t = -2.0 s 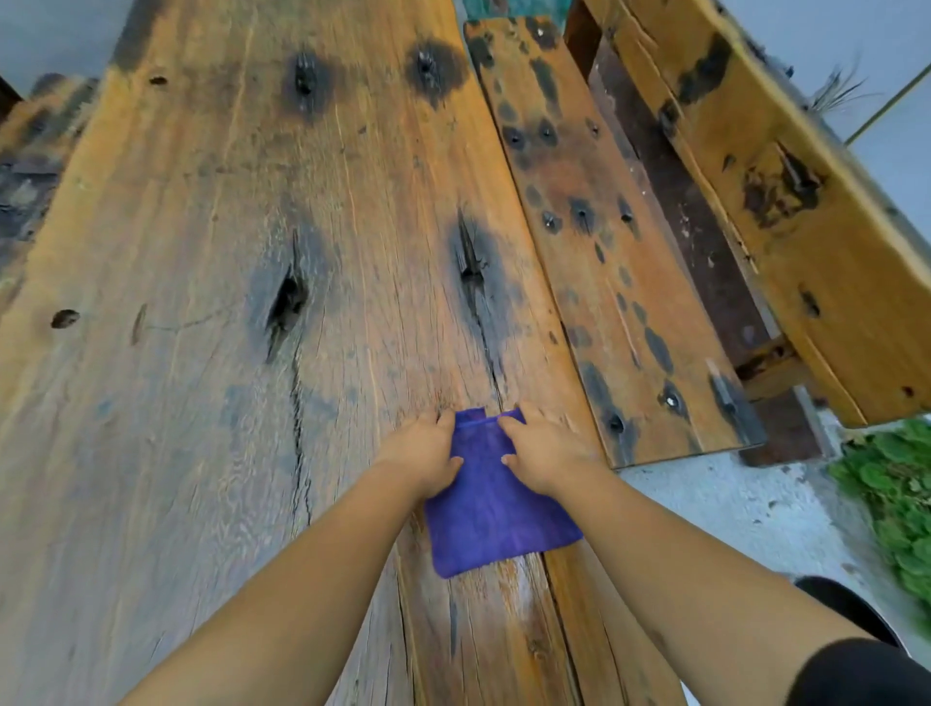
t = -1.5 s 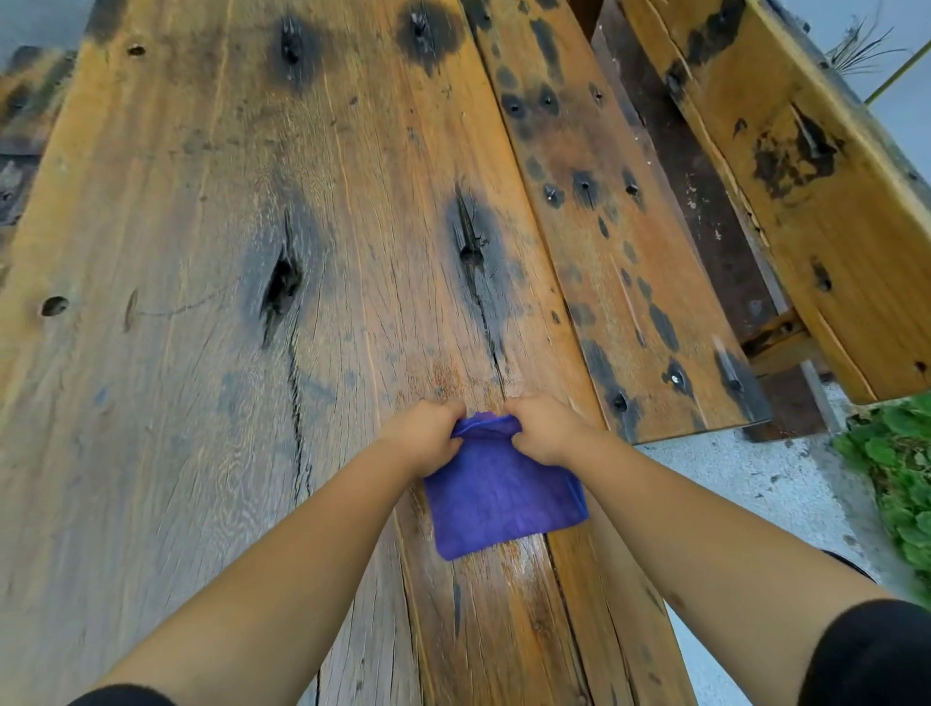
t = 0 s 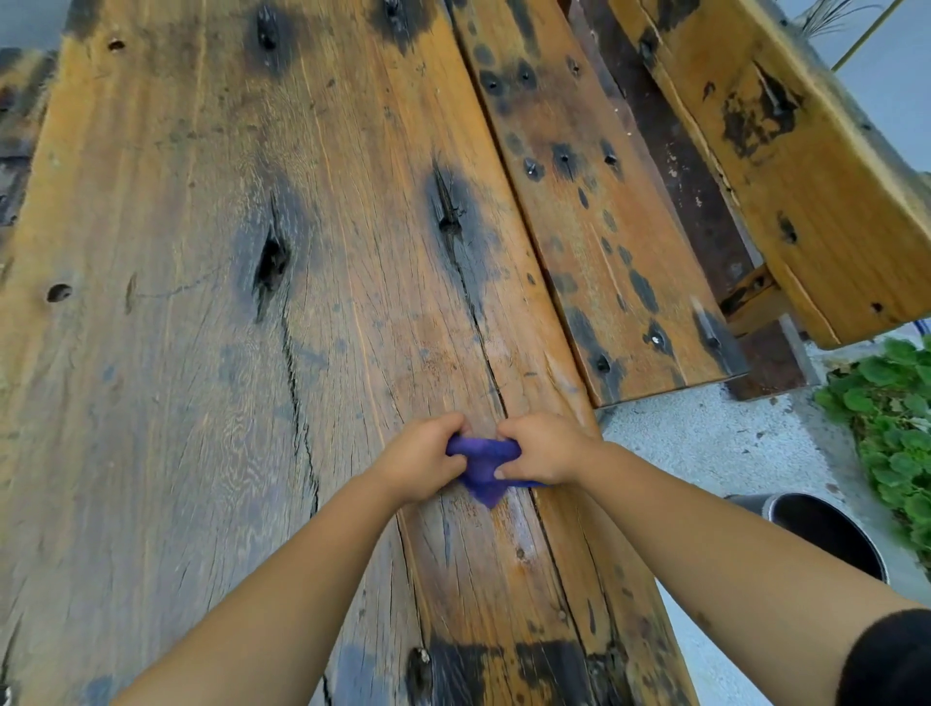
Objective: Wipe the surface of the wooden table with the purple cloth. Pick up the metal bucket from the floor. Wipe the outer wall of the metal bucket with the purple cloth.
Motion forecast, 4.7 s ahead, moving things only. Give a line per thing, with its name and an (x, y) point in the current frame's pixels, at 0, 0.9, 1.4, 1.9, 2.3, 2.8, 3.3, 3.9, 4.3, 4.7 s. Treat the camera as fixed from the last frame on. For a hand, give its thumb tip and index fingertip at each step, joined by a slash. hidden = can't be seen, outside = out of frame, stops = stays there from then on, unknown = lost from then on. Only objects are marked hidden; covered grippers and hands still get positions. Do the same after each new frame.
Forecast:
purple cloth: (487, 466) outside outside outside (896, 657) (896, 594) (868, 543) (858, 524) (813, 525) (817, 530)
black metal bucket with silver rim: (815, 542) (815, 542) (815, 542) (815, 542) (815, 542) (839, 523) (833, 493) (847, 499) stops
left hand: (455, 460)/(462, 450) outside outside outside (797, 590)/(818, 573) (838, 535)/(832, 523) (844, 518)/(836, 507) (846, 543)/(880, 524) (844, 534)/(877, 521) (869, 537)/(880, 521)
right hand: (497, 471)/(513, 455) outside outside outside (900, 657)/(905, 654) (898, 593)/(912, 595) (871, 539)/(879, 540) (858, 526)/(868, 522) (823, 523)/(826, 524) (830, 530)/(829, 531)

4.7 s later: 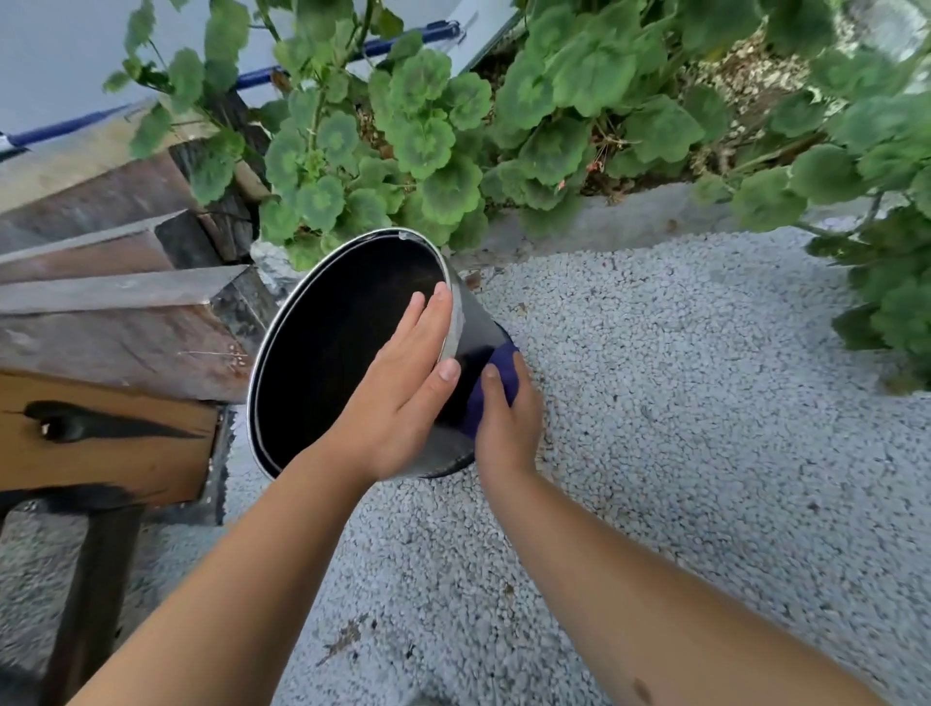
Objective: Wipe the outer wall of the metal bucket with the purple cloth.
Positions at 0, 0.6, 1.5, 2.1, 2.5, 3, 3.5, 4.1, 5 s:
purple cloth: (495, 381) (467, 310) (499, 395) (468, 321) (498, 379) (477, 426) (470, 379) (484, 415) (488, 411)
black metal bucket with silver rim: (378, 357) (360, 360) (389, 363) (386, 367) (386, 369) (396, 364) (378, 359) (380, 370) (365, 373)
left hand: (456, 355)/(442, 293) (470, 362)/(459, 289) (437, 404)/(436, 328) (489, 417)/(445, 320) (472, 397)/(439, 316) (492, 365)/(452, 289) (422, 432)/(430, 363) (445, 398)/(436, 327) (440, 425)/(453, 371)
right hand: (489, 367)/(509, 349) (448, 328)/(465, 275) (492, 383)/(506, 359) (451, 329)/(460, 298) (486, 371)/(500, 354) (465, 422)/(494, 389) (470, 379)/(484, 346) (495, 385)/(498, 368) (488, 396)/(499, 378)

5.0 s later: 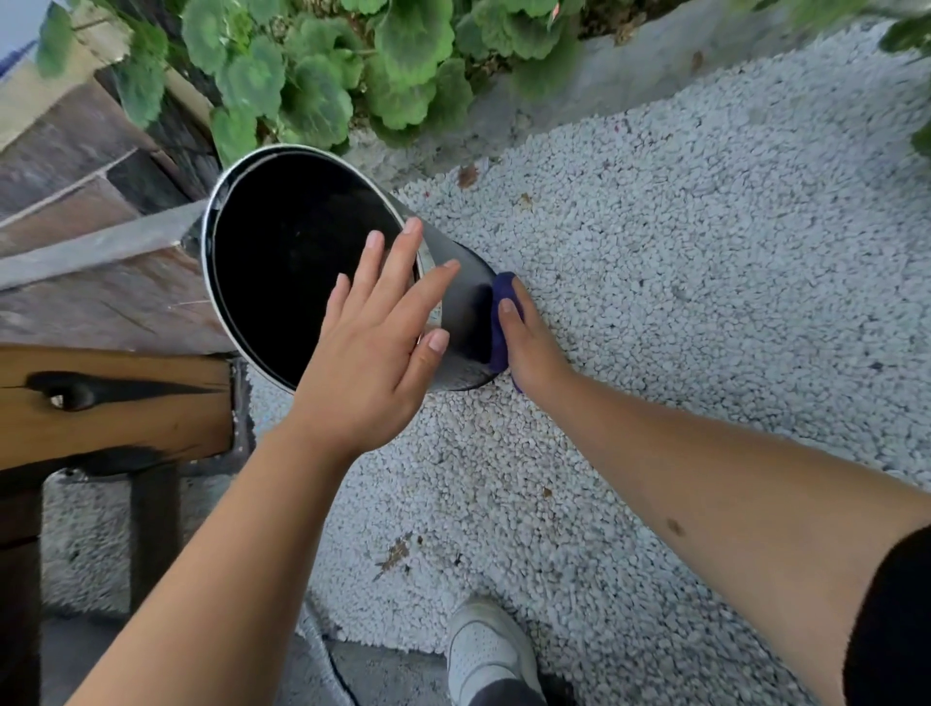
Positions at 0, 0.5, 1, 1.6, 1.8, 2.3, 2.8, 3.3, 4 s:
purple cloth: (502, 317) (467, 235) (503, 298) (458, 203) (468, 212) (507, 278) (455, 191) (483, 242) (462, 254)
black metal bucket with silver rim: (349, 277) (341, 256) (358, 263) (348, 281) (352, 275) (356, 272) (366, 291) stops
left hand: (445, 326)/(452, 264) (453, 214)/(428, 158) (458, 294)/(455, 198) (448, 183)/(406, 123) (453, 174)/(404, 114) (457, 251)/(482, 184) (439, 169)/(440, 113) (481, 282)/(453, 195) (423, 226)/(392, 139)
right hand: (499, 300)/(509, 281) (465, 257)/(472, 217) (497, 279)/(508, 258) (471, 210)/(470, 179) (469, 223)/(476, 194) (500, 256)/(513, 241) (465, 191)/(458, 170) (474, 250)/(483, 223) (467, 220)/(467, 199)

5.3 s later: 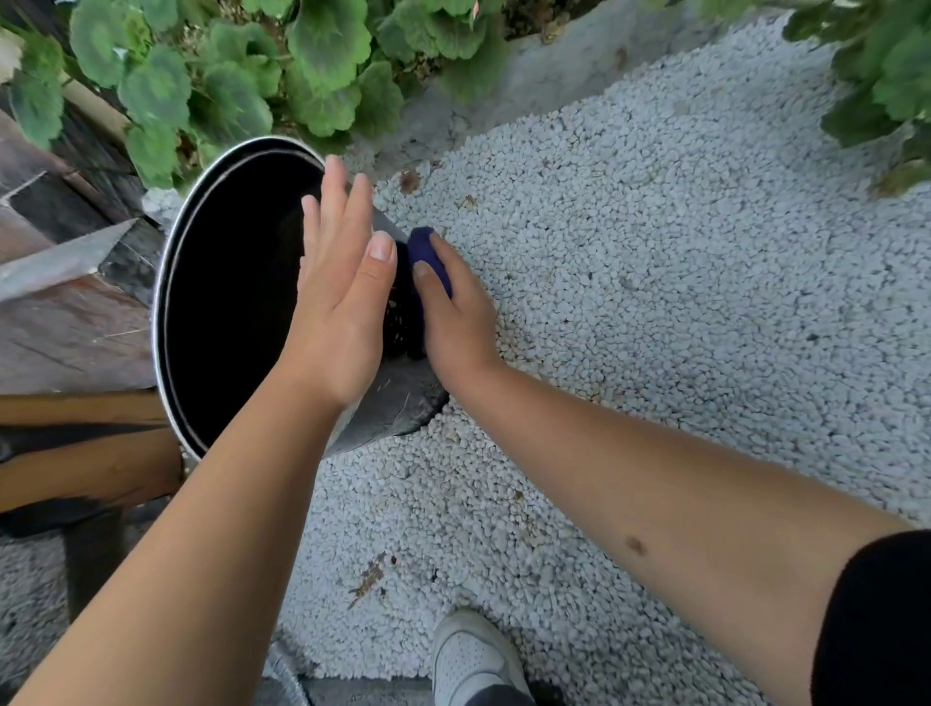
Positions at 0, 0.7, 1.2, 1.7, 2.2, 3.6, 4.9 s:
purple cloth: (426, 262) (420, 249) (446, 302) (365, 219) (445, 288) (442, 315) (445, 326)
black metal bucket with silver rim: (298, 301) (304, 309) (300, 307) (293, 306) (287, 304) (278, 330) (256, 310)
left hand: (382, 232)/(355, 171) (400, 259)/(352, 187) (403, 364)/(371, 272) (448, 350)/(370, 237) (436, 363)/(367, 242) (388, 300)/(310, 233) (370, 342)/(331, 246)
right hand: (418, 265)/(429, 237) (410, 249)/(418, 230) (435, 271)/(445, 260) (376, 215)/(366, 186) (436, 295)/(447, 268) (429, 312)/(437, 287) (443, 310)/(451, 290)

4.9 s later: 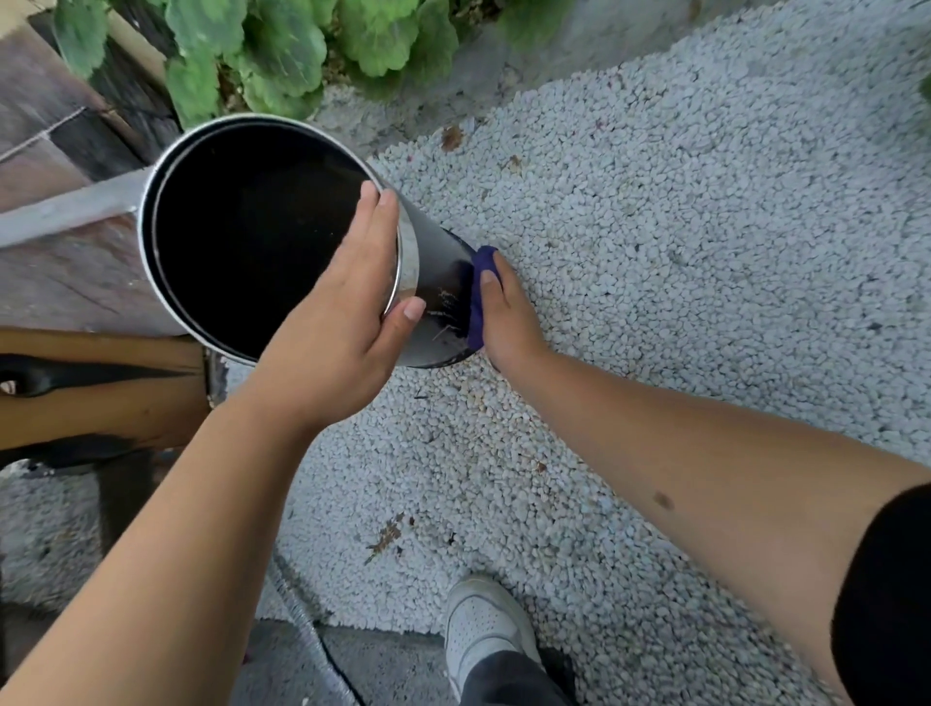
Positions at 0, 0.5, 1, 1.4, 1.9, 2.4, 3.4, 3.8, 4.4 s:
purple cloth: (482, 291) (435, 214) (475, 264) (475, 268) (455, 226) (477, 312) (458, 345) (546, 264) (487, 255)
black metal bucket with silver rim: (305, 250) (305, 270) (315, 268) (311, 264) (318, 274) (323, 278) (321, 267) (302, 266) (315, 305)
left hand: (418, 294)/(384, 189) (412, 202)/(335, 135) (409, 206)/(352, 124) (413, 175)/(386, 100) (389, 133)/(355, 84) (414, 302)/(391, 212) (404, 287)/(384, 268) (240, 229)/(251, 215) (308, 230)/(272, 149)
right hand: (483, 274)/(490, 255) (448, 205)/(445, 182) (472, 255)/(480, 234) (475, 243)/(483, 227) (447, 233)/(459, 200) (475, 271)/(486, 263) (461, 324)/(455, 312) (568, 229)/(534, 251) (481, 233)/(466, 223)

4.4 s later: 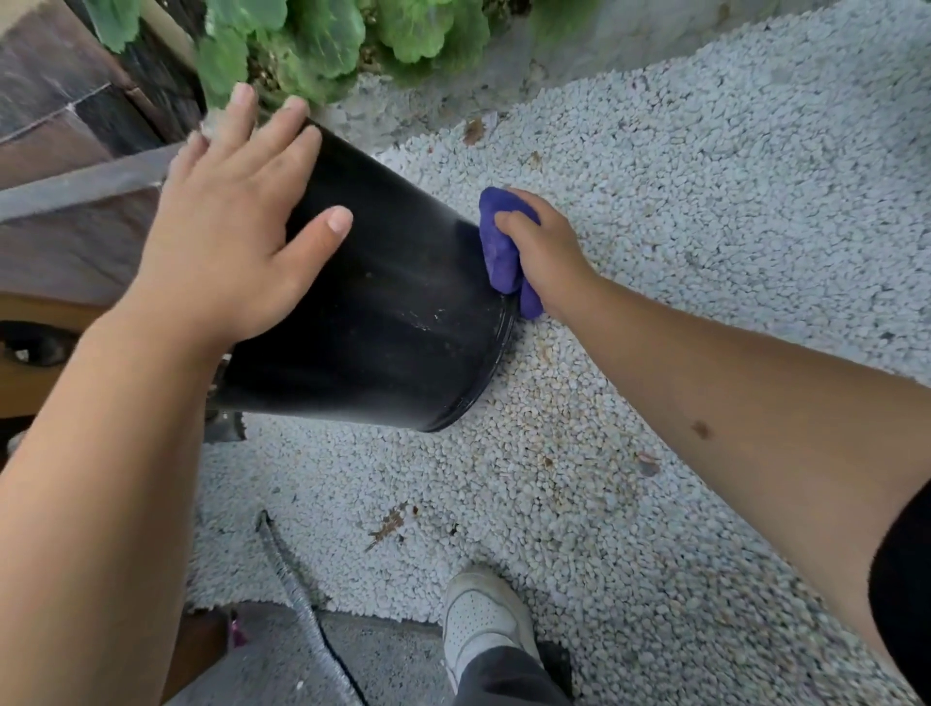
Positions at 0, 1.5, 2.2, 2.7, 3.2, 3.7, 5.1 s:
purple cloth: (508, 247) (497, 308) (450, 437) (560, 350) (541, 264) (465, 450) (536, 260)
black metal bucket with silver rim: (342, 284) (352, 278) (325, 264) (314, 317) (365, 254) (417, 215) (363, 289)
left hand: (342, 208)/(309, 128) (347, 146)/(282, 64) (299, 384)/(285, 282) (392, 250)/(394, 106) (381, 135)/(332, 122) (533, 74)/(456, 67) (388, 189)/(339, 109)
right hand: (503, 225)/(488, 215) (508, 316)/(493, 283) (455, 426)/(471, 385) (564, 329)/(555, 314) (520, 270)/(533, 242) (475, 456)/(467, 392) (539, 275)/(526, 229)

